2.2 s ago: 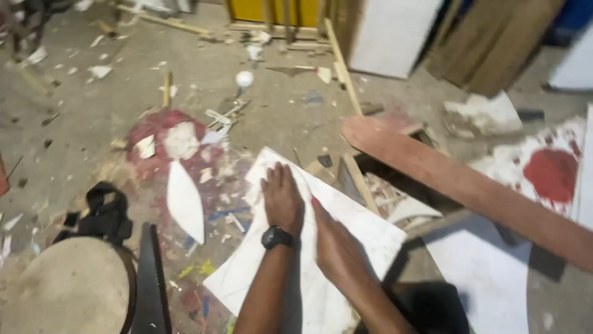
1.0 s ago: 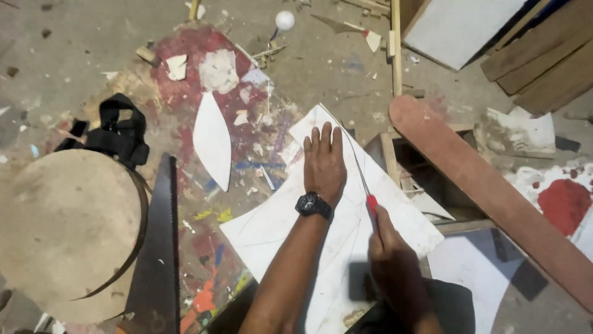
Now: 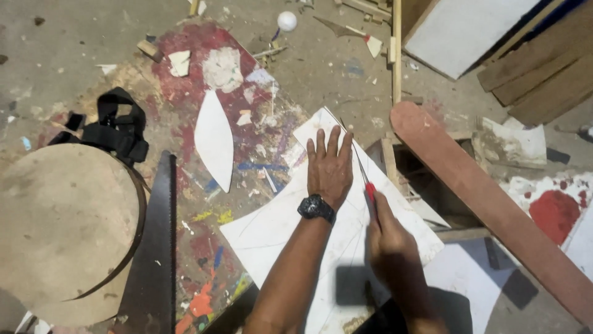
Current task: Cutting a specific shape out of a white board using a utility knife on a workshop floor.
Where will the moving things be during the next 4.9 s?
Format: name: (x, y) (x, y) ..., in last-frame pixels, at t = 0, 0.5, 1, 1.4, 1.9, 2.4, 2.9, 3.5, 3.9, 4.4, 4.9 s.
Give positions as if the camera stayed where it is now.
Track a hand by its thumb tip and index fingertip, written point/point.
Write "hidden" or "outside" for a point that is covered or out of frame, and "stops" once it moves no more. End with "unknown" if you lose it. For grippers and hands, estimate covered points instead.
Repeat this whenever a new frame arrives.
red-handled narrow saw knife: (369, 186) (367, 188) (385, 230) (361, 185) (355, 172) (389, 230) (362, 179) (376, 210) (376, 210) (370, 191) (360, 184)
white board with pencil outlines: (334, 219) (333, 219) (332, 219) (332, 221) (331, 215) (333, 214) (334, 213) (331, 211) stops
left hand: (343, 160)/(348, 135) (342, 161)/(348, 136) (340, 160)/(345, 135) (340, 160)/(344, 135) (341, 150)/(338, 132) stops
right hand: (375, 227)/(371, 194) (374, 234)/(370, 196) (391, 279)/(392, 242) (369, 213)/(370, 188) (361, 205)/(359, 176) (402, 275)/(398, 233) (372, 218)/(368, 184) (388, 254)/(388, 221) (389, 247)/(386, 213) (383, 235)/(379, 203) (371, 222)/(364, 193)

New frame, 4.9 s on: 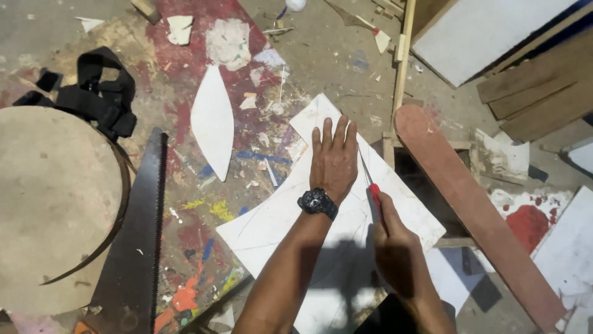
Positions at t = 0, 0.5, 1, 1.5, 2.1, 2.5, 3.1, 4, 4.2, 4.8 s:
red-handled narrow saw knife: (373, 186) (400, 241) (374, 180) (372, 180) (373, 175) (403, 239) (375, 185) (381, 204) (406, 251) (374, 195)
right hand: (382, 227)/(376, 196) (414, 292)/(412, 251) (382, 219)/(382, 185) (380, 215)/(385, 185) (382, 213)/(384, 183) (415, 289)/(419, 253) (385, 227)/(384, 194) (393, 253)/(391, 216) (418, 305)/(422, 263) (379, 232)/(381, 198)

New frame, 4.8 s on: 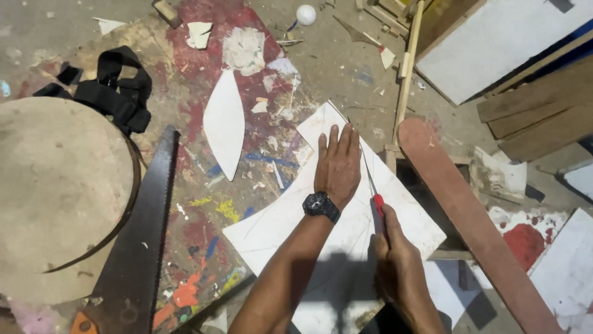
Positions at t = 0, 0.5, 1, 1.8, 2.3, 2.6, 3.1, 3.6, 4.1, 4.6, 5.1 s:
red-handled narrow saw knife: (377, 197) (377, 189) (378, 196) (381, 191) (400, 247) (371, 185) (372, 178) (375, 180) (406, 233) (375, 180) (402, 237)
white board with pencil outlines: (335, 213) (334, 205) (333, 205) (336, 207) (331, 205) (331, 206) (334, 203) (334, 206) (335, 199) (335, 204) (334, 204)
right hand: (381, 233)/(384, 200) (385, 231)/(387, 201) (389, 237)/(385, 206) (386, 226)/(391, 196) (412, 292)/(417, 257) (375, 217)/(376, 189) (377, 210)/(382, 182) (382, 209)/(387, 183) (415, 280)/(419, 246) (382, 214)/(380, 186) (412, 279)/(417, 246)

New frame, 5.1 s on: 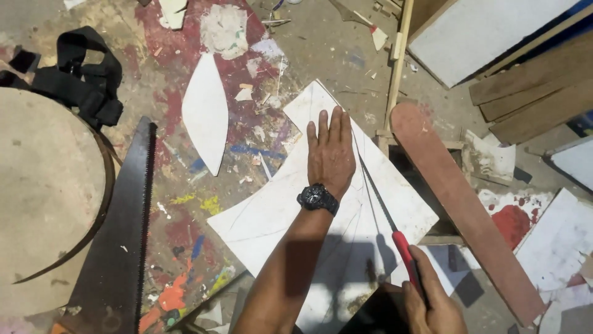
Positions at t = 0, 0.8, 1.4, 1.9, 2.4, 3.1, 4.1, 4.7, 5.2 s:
red-handled narrow saw knife: (397, 233) (369, 180) (370, 177) (400, 234) (372, 186) (371, 176) (370, 175) (395, 226) (369, 174)
white board with pencil outlines: (325, 199) (324, 199) (324, 194) (326, 196) (326, 199) (326, 192) (325, 188) stops
left hand: (338, 145)/(344, 112) (340, 144)/(345, 114) (345, 145)/(353, 118) (342, 145)/(350, 116) (342, 143)/(350, 117) (349, 134)/(350, 108) stops
right hand: (407, 277)/(412, 241) (375, 220)/(381, 187) (379, 219)/(382, 188) (412, 285)/(414, 246) (379, 225)/(378, 192) (381, 218)/(383, 184) (375, 215)/(375, 180) (408, 275)/(412, 240) (378, 223)/(378, 186)

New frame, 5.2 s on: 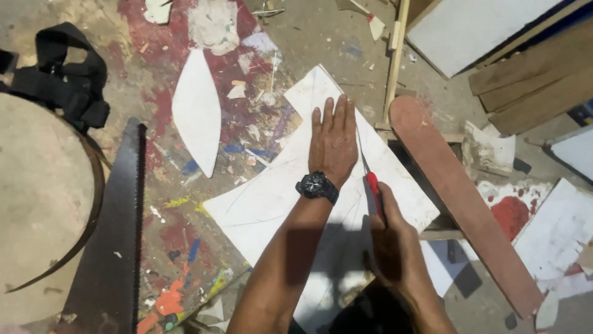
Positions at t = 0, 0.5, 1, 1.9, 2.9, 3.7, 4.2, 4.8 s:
red-handled narrow saw knife: (371, 175) (384, 211) (380, 200) (379, 192) (379, 194) (405, 266) (379, 197) (381, 192)
white board with pencil outlines: (323, 187) (326, 193) (324, 191) (332, 203) (328, 199) (326, 199) (327, 201) (327, 196)
left hand: (347, 134)/(352, 104) (347, 133)/(351, 104) (340, 135)/(348, 106) (350, 169)/(347, 140) (356, 177)/(352, 148) (356, 176)/(352, 147) stops
right hand: (380, 226)/(380, 188) (390, 252)/(395, 218) (385, 242)/(386, 210) (380, 229)/(384, 194) (383, 235)/(390, 197) (411, 319)/(414, 280) (382, 234)/(384, 198) (382, 230)/(389, 197)

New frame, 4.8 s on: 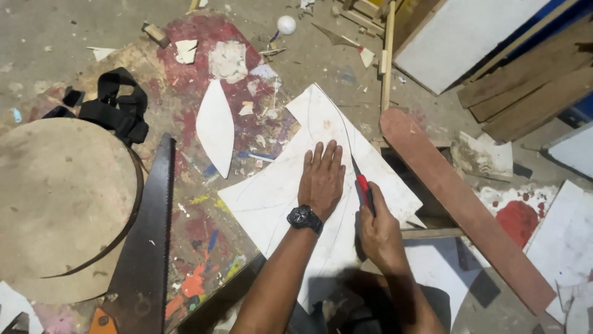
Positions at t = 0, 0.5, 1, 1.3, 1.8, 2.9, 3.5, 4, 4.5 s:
red-handled narrow saw knife: (361, 178) (376, 223) (358, 178) (378, 224) (357, 182) (355, 183) (356, 183) (362, 179) (500, 253)
left hand: (342, 169)/(339, 147) (342, 167)/(338, 145) (340, 166)/(337, 147) (341, 167)/(338, 146) (340, 166)/(336, 145) (286, 171)/(281, 152) (314, 157)/(317, 139) (332, 153)/(328, 133) (311, 158)/(325, 132)
right hand: (364, 208)/(370, 183) (384, 261)/(389, 230) (360, 210)/(363, 182) (381, 257)/(387, 228) (360, 207)/(361, 178) (357, 213)/(361, 184) (357, 212)/(361, 184) (369, 211)/(371, 182) (452, 302)/(474, 276)

